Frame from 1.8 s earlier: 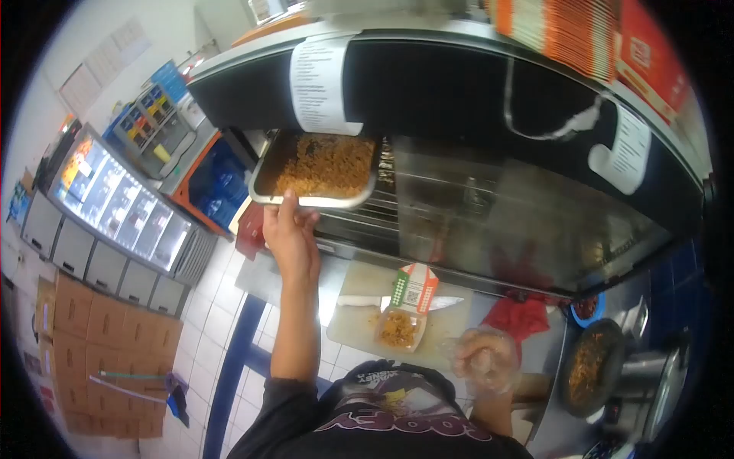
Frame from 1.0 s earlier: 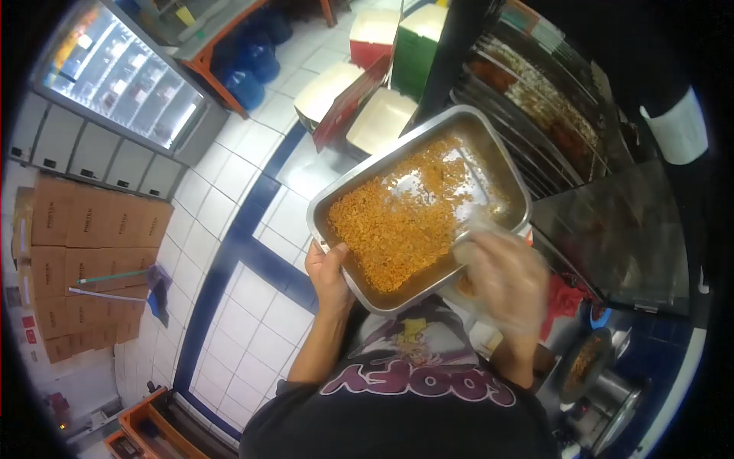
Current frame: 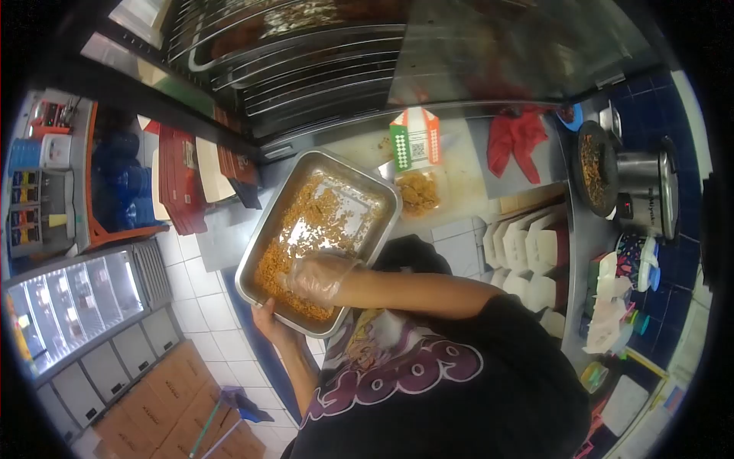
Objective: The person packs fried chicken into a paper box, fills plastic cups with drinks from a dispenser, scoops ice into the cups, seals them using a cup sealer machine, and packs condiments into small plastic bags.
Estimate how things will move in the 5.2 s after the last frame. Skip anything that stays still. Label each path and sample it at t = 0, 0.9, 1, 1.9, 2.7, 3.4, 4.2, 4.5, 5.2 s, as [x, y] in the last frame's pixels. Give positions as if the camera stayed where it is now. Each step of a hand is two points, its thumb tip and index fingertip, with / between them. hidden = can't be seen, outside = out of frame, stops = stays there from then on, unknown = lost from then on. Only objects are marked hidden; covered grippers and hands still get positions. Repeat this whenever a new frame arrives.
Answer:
steel tray of fried crumbs: [319, 241] [320, 240] [319, 241] [289, 273] [272, 282] [231, 298] [263, 90] [252, 4] hidden
steel tray of fried chicken pieces: hidden hidden hidden hidden outside [340, 79] [528, 175] [526, 184] [398, 248]
left hand: [271, 301]/[262, 277] [283, 304]/[270, 282] [279, 309]/[267, 285] [263, 346]/[251, 326] [246, 346]/[233, 321] [234, 385]/[222, 356] [265, 275]/[217, 250] [173, 39]/[193, 18] [310, 279]/[312, 288]
right hand: [296, 287]/[303, 284] [426, 189]/[420, 178] [446, 173]/[441, 158] outside outside [446, 167]/[445, 145] [586, 222]/[577, 216] [592, 234]/[583, 217] [467, 214]/[458, 200]

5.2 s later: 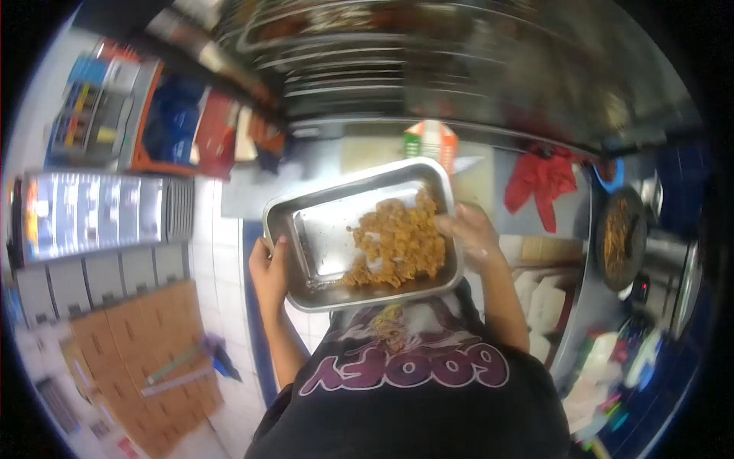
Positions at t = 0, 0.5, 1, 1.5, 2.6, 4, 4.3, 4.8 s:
steel tray of fried chicken pieces: [364, 235] [307, 228] [311, 224] [323, 214] [320, 213] [331, 209] [333, 209] [302, 206]
green, white and orange paper box: [430, 149] [430, 149] [430, 149] [430, 149] [430, 149] [407, 190] [405, 188] [415, 188]
portion of fried chicken pieces: [392, 211] [392, 211] [392, 211] [392, 211] hidden [413, 218] [412, 217] [419, 220]
left hand: [283, 237]/[283, 247] [268, 259]/[269, 266] [271, 245]/[272, 257] [276, 242]/[278, 251] [281, 246]/[287, 254] [285, 242]/[288, 242] [286, 245]/[289, 241] [269, 266]/[268, 257]
right hand: [439, 224]/[437, 209] [319, 246]/[317, 236] [309, 232]/[309, 223] [318, 246]/[316, 243] [334, 213]/[335, 205] [449, 206]/[450, 197] [447, 207]/[451, 206] [441, 207]/[442, 209]

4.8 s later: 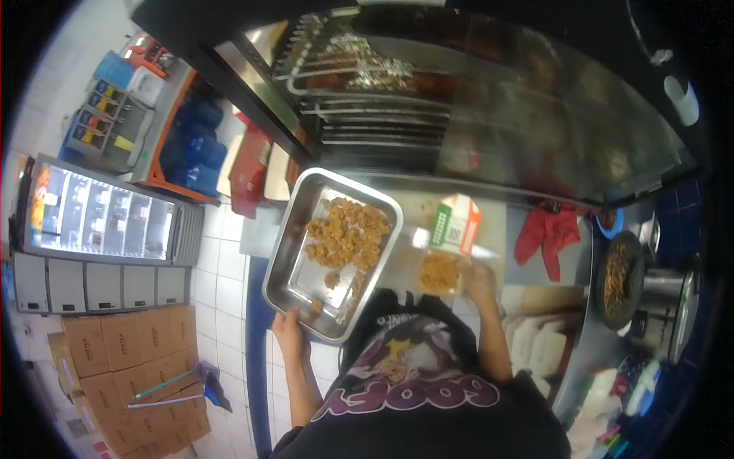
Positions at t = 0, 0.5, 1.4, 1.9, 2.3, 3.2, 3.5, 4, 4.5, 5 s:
steel tray of fried chicken pieces: [333, 255] [311, 166] [329, 265] [304, 249] [306, 219] [345, 88] [369, 44] hidden hidden hidden
green, white and orange paper box: [447, 248] [518, 277] [492, 306] [492, 306] [492, 306] [492, 306] [568, 301] [573, 419] [581, 441] [585, 418]
portion of fried chicken pieces: [438, 273] [476, 287] [484, 246] [484, 246] [484, 246] [484, 246] [488, 257] [494, 359] [538, 394] [546, 395]
orange and white paper box: hidden hidden hidden hidden hidden hidden [576, 446] [576, 446] [576, 446] [584, 417]
red-lidded paper box: hidden hidden hidden hidden hidden hidden [590, 414] [590, 414] [590, 414] [600, 399]
red-lidded paper box: hidden hidden hidden hidden hidden hidden [602, 386] [602, 386] [602, 386] [614, 375]
left hand: [296, 309]/[295, 300] [296, 276]/[302, 255] [325, 331]/[325, 324] [286, 320]/[287, 309] [279, 304]/[287, 287] [306, 127]/[310, 111] [343, 84]/[347, 80] [522, 333]/[515, 341] [568, 383]/[559, 385] [573, 386]/[565, 382]
right hand: [460, 262]/[460, 263] [503, 279]/[500, 282] [504, 280]/[500, 280] [345, 73]/[345, 62] [431, 66]/[422, 28] [472, 276]/[469, 282] [495, 281]/[494, 268] [505, 373]/[500, 374] outside [580, 422]/[583, 415]

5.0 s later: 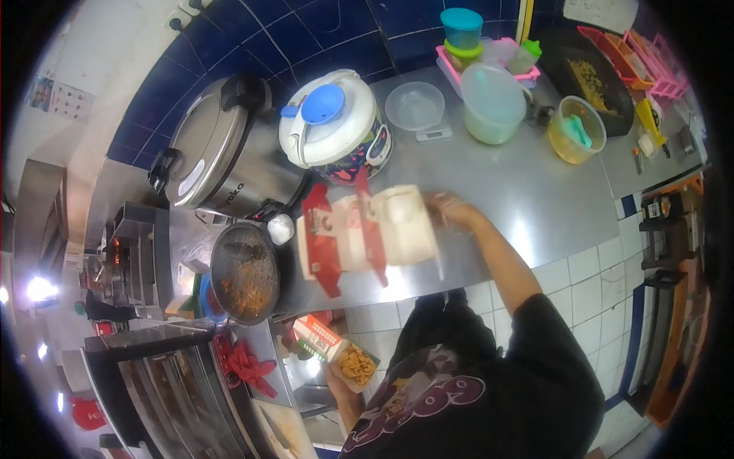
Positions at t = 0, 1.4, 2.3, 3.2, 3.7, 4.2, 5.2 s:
green, white and orange paper box: [337, 351] [389, 362] [428, 321] [436, 321] [451, 318] [484, 291] [657, 175]
portion of fried chicken pieces: [356, 366] [407, 374] [424, 333] [428, 332] [440, 335] [459, 323] [503, 170]
clear plastic bowl: [415, 107] [415, 107] [415, 107] [477, 193] [517, 174] [528, 171] [536, 172]
small digital scale: [430, 129] [446, 141] [521, 191] stops
orange and white paper box: [409, 225] [391, 228] stops
red-lidded paper box: [362, 233] [345, 236] stops
left hand: [320, 364]/[337, 346] [376, 381]/[384, 364] [399, 345]/[404, 321] [403, 347]/[409, 323] [413, 345]/[420, 319] [434, 313]/[436, 289] [505, 154]/[500, 149]
right hand: [432, 203]/[424, 195] [434, 149]/[430, 126] [525, 225]/[523, 204] [509, 198]/[505, 191] [549, 180]/[548, 170] [559, 167]/[556, 163] [590, 197]/[584, 194]

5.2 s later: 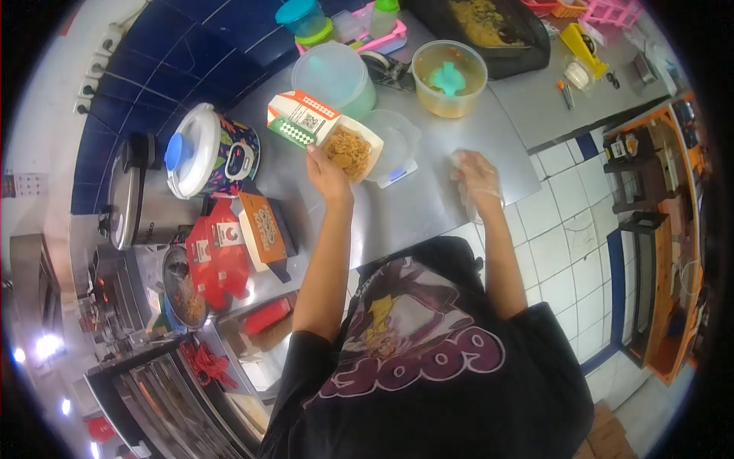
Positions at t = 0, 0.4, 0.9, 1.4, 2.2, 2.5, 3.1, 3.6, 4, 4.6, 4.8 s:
green, white and orange paper box: [327, 137] [329, 127] [341, 113] [382, 113] [287, 172] [292, 174] [309, 203] [337, 205] [329, 196] stops
portion of fried chicken pieces: [346, 153] [348, 146] [353, 139] [392, 148] [392, 148] [392, 148] [390, 148] [365, 164] [340, 211] [359, 206] [359, 208]
clear plastic bowl: [388, 142] [388, 142] [388, 142] [388, 142] [388, 142] [388, 142] [383, 146] [357, 161] [343, 203] [352, 184] [357, 181]
left hand: [311, 146]/[322, 137] [316, 135]/[327, 130] [342, 130]/[343, 132] [378, 133]/[375, 116] [272, 190]/[282, 178] [278, 187]/[286, 177] [291, 213]/[300, 205] [325, 212]/[339, 204] [322, 210]/[335, 197] [323, 206]/[338, 196] unknown
right hand: [462, 155]/[458, 153] [460, 167]/[459, 162] [463, 178]/[456, 176] [456, 171]/[455, 173] [455, 153]/[453, 152] [449, 127]/[449, 124] [418, 137]/[420, 142] [395, 157]/[396, 157] [387, 194]/[375, 179] [405, 184]/[406, 186] [413, 183]/[410, 178]

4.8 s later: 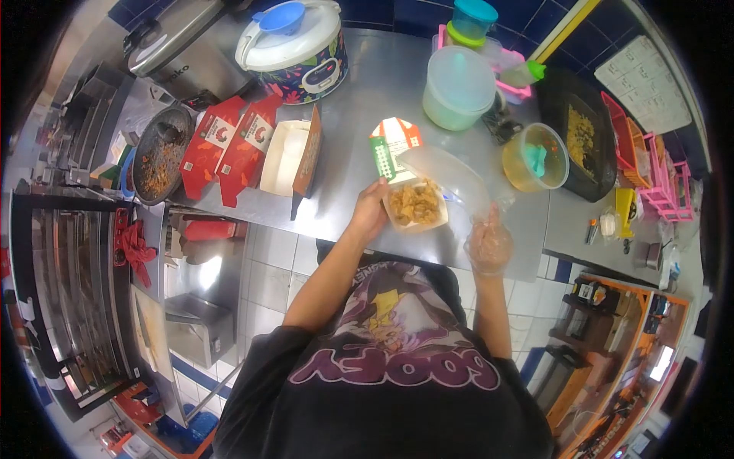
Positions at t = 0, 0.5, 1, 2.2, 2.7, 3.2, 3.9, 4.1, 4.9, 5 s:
steel tray of fried chicken pieces: hidden hidden hidden hidden [71, 379] [75, 385] [89, 388] stops
green, white and orange paper box: [408, 177] [410, 179] [364, 208] [133, 273] [115, 240] stops
portion of fried chicken pieces: [415, 202] [415, 207] [377, 239] [160, 267] [142, 234] [142, 234] hidden hidden hidden hidden
clear plastic bowl: [444, 184] [444, 186] [455, 164] hidden hidden hidden hidden hidden hidden hidden
right hand: [481, 219]/[484, 214] [486, 216]/[491, 197] [480, 192]/[473, 197] [162, 251]/[164, 251] [170, 225]/[175, 222] [110, 316]/[114, 316] [88, 389]/[87, 391] [101, 390]/[100, 390] [105, 394]/[105, 390] [105, 399]/[104, 394]

